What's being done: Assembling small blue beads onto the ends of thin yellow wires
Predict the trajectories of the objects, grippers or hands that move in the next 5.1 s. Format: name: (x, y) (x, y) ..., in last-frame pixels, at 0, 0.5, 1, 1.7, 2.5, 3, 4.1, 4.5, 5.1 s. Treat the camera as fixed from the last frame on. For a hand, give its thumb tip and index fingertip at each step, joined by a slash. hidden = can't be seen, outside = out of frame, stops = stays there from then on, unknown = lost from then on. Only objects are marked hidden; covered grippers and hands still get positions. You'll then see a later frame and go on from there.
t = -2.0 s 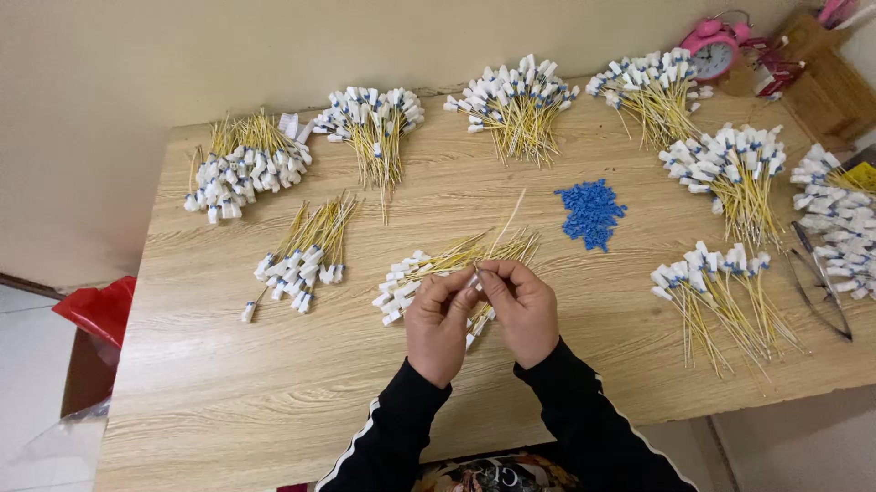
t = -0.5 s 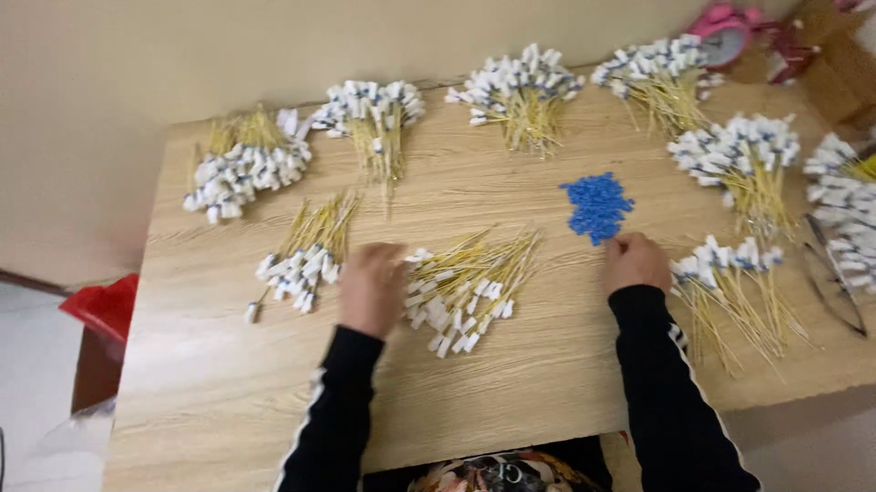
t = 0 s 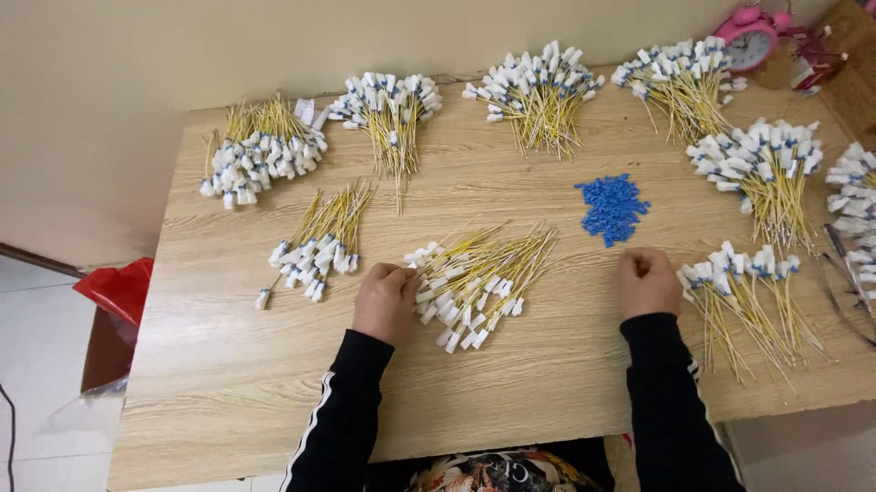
yellow wire with white connector: hidden hidden (450, 243) (476, 217) (506, 240) (476, 229) hidden hidden hidden
small blue bead: hidden (571, 258) (515, 266) (485, 265) (485, 271) hidden hidden hidden hidden
left hand: (417, 281)/(414, 272) (406, 288)/(406, 273) (422, 273)/(417, 265) (442, 269)/(452, 254) (480, 288)/(489, 263) (445, 274)/(458, 241) (419, 269)/(408, 255) (417, 267)/(414, 259) (423, 276)/(418, 268)
right hand: (628, 258)/(635, 255) (575, 266)/(576, 258) (517, 274)/(517, 265) (488, 271)/(486, 264) (498, 277)/(486, 265) (509, 273)/(506, 252) (614, 247)/(626, 239) (612, 250)/(619, 250) (569, 263)/(570, 252)

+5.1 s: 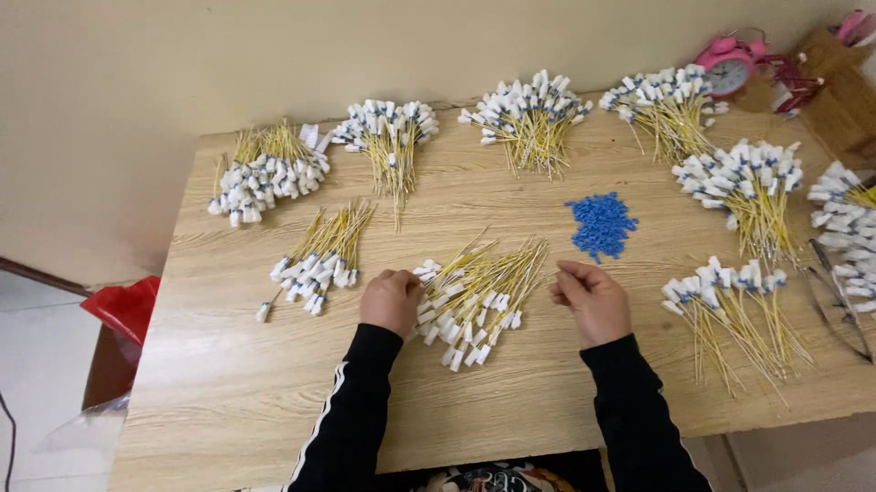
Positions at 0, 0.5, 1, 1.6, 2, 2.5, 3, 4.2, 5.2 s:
yellow wire with white connector: (449, 260) (431, 234) (502, 245) (512, 261) (497, 265) (491, 266) (333, 237) hidden hidden
yellow wire with white connector: hidden hidden hidden hidden hidden hidden hidden (443, 277) (517, 250)
small blue bead: (558, 268) (516, 272) (474, 279) (483, 277) (479, 276) hidden hidden hidden hidden
small blue bead: hidden hidden hidden hidden hidden hidden hidden (524, 270) (481, 280)
left hand: (420, 291)/(415, 283) (408, 268)/(404, 250) (468, 292)/(459, 274) (474, 295)/(473, 281) (464, 294)/(462, 281) (463, 282)/(461, 272) (341, 265)/(337, 253) (409, 311)/(402, 300) (469, 302)/(467, 288)
right hand: (560, 277)/(561, 267) (518, 280)/(517, 269) (478, 285)/(477, 275) (488, 278)/(487, 270) (487, 289)/(477, 268) (479, 294)/(473, 267) (598, 254)/(606, 260) (523, 278)/(525, 269) (487, 282)/(485, 274)

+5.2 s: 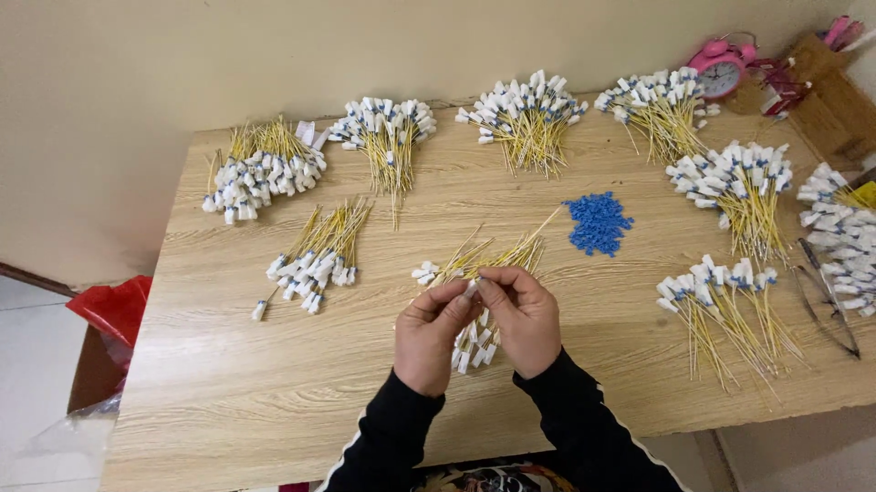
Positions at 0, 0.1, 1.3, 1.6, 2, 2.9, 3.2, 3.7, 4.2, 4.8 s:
yellow wire with white connector: (515, 249) (516, 248) (337, 236) hidden hidden hidden hidden hidden hidden hidden
yellow wire with white connector: hidden hidden hidden hidden hidden (430, 270) (455, 261) (505, 277) (516, 266) (514, 270)
small blue bead: hidden hidden hidden hidden hidden hidden hidden hidden (605, 253) (502, 286)
left hand: (467, 300)/(465, 286) (469, 300)/(467, 286) (340, 268)/(333, 253) (423, 281)/(420, 265) (420, 304)/(408, 291) (388, 298)/(392, 281) (406, 297)/(414, 279) (464, 316)/(469, 299) (479, 311)/(482, 295) (489, 305)/(491, 291)
right hand: (485, 281)/(483, 272) (485, 280)/(483, 271) (585, 250)/(599, 252) (586, 249)/(598, 255) (592, 255)/(600, 255) (599, 256)/(607, 258) (601, 263)/(604, 254) (609, 257)/(612, 250) (606, 258)/(612, 251) (509, 289)/(504, 281)

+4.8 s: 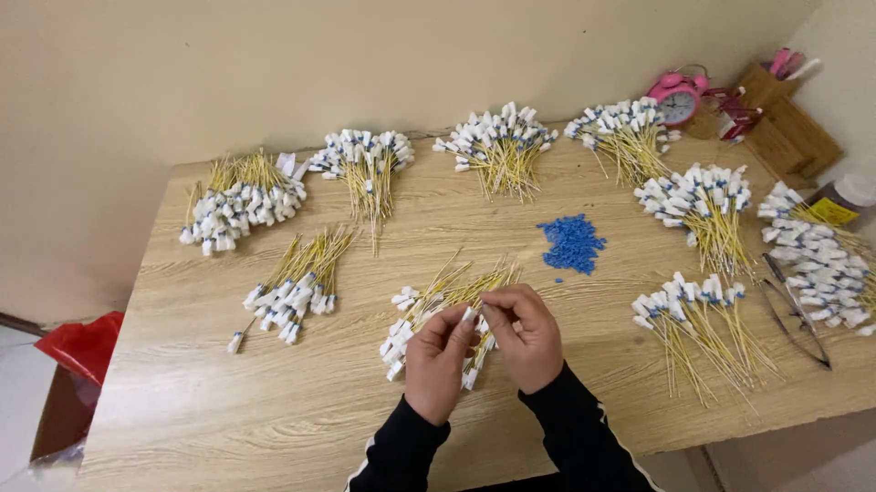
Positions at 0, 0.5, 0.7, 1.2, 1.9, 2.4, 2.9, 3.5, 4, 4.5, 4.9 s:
yellow wire with white connector: (493, 288) (484, 278) (472, 282) (454, 277) (458, 261) (316, 262) hidden hidden hidden hidden hidden
yellow wire with white connector: hidden hidden hidden hidden hidden hidden hidden (435, 297) (443, 297) (460, 269) (469, 281)
small blue bead: (480, 303) (457, 320) (450, 326) (422, 320) (429, 309) hidden hidden hidden hidden hidden hidden
small blue bead: (558, 280) (558, 280) (558, 280) (558, 280) (558, 280) hidden hidden (535, 284) (471, 306) (444, 314) (445, 316)
left hand: (470, 324)/(472, 310) (458, 338)/(458, 315) (451, 343)/(452, 323) (428, 333)/(428, 320) (431, 319)/(436, 307) (310, 285)/(299, 276) (401, 336)/(392, 320) (409, 325)/(404, 317) (420, 331)/(416, 322) (440, 336)/(433, 311) (443, 336)/(438, 309)
right hand: (488, 306)/(483, 299) (466, 327)/(459, 320) (460, 335)/(449, 322) (434, 339)/(420, 322) (448, 322)/(435, 313) (561, 283)/(565, 272) (560, 279)/(568, 282) (532, 287)/(541, 285) (474, 314)/(474, 305) (450, 323)/(446, 313) (447, 322)/(442, 309)

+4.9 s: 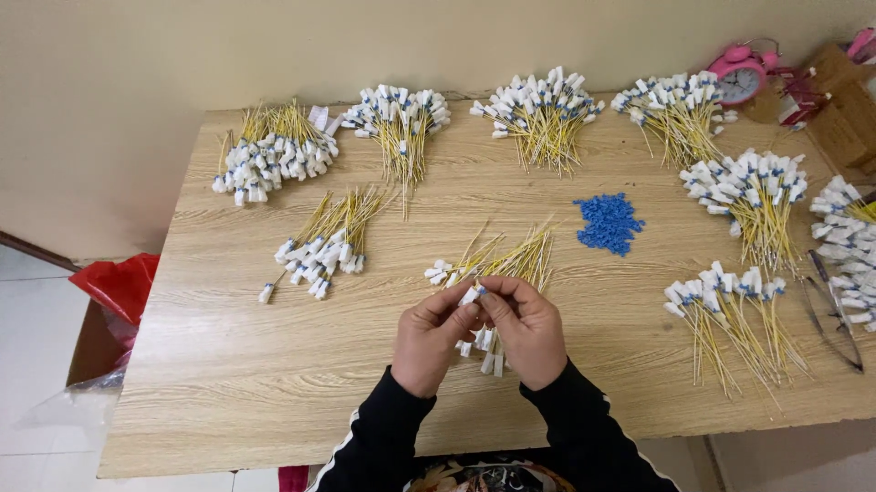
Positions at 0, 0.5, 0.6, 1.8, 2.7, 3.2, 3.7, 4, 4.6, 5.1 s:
yellow wire with white connector: (506, 257) (504, 268) (505, 268) (503, 268) (353, 217) hidden hidden hidden hidden hidden
yellow wire with white connector: hidden hidden hidden hidden hidden hidden (470, 261) (464, 265) (503, 251) (499, 255)
small blue bead: hidden hidden hidden hidden hidden (570, 246) (546, 256) (531, 262) (481, 282) (478, 289)
left hand: (476, 309)/(472, 282) (469, 307)/(465, 283) (467, 306)/(464, 283) (477, 314)/(478, 292) (348, 254)/(336, 227) (436, 286)/(435, 265) (440, 292)/(436, 275) (429, 286)/(428, 268) (460, 296)/(466, 278) (468, 296)/(478, 278)
right hand: (482, 295)/(478, 283) (483, 297)/(480, 286) (486, 298)/(484, 288) (488, 302)/(483, 294) (585, 250)/(583, 226) (573, 259)/(578, 246) (565, 250)/(571, 246) (574, 249)/(579, 249) (483, 290)/(481, 281) (487, 291)/(480, 281)

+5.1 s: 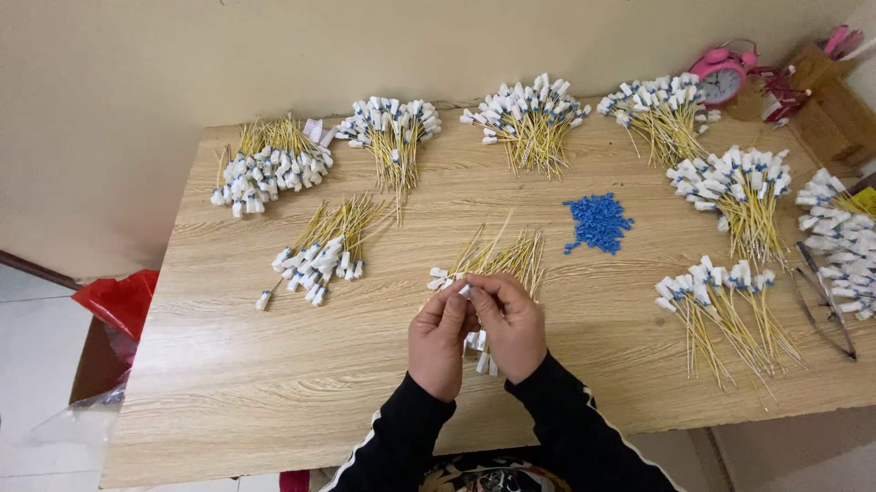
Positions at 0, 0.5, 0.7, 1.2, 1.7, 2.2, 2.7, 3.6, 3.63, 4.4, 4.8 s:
yellow wire with white connector: (487, 253) (495, 258) (469, 253) (350, 233) stops
yellow wire with white connector: hidden hidden hidden hidden hidden (459, 258) (476, 272) (496, 254) (495, 254) (345, 227) hidden
small blue bead: hidden hidden hidden hidden hidden (553, 272) (509, 269) (483, 280) (482, 280) hidden hidden
left hand: (459, 293)/(469, 276) (464, 289)/(470, 278) (439, 257)/(444, 247) (401, 281)/(397, 271) (456, 297)/(450, 284) (445, 283)/(441, 267) (447, 277)/(448, 264) (478, 294)/(480, 276) (479, 294)/(481, 276) (347, 254)/(336, 237) (439, 277)/(444, 258)
right hand: (476, 287)/(469, 277) (477, 296)/(469, 278) (509, 265)/(510, 249) (561, 252)/(571, 252) (568, 258)/(578, 256) (553, 280)/(559, 271) (510, 277)/(510, 263) (491, 285)/(482, 271) (490, 287)/(481, 273) (582, 248)/(591, 245) (574, 242)/(586, 248)

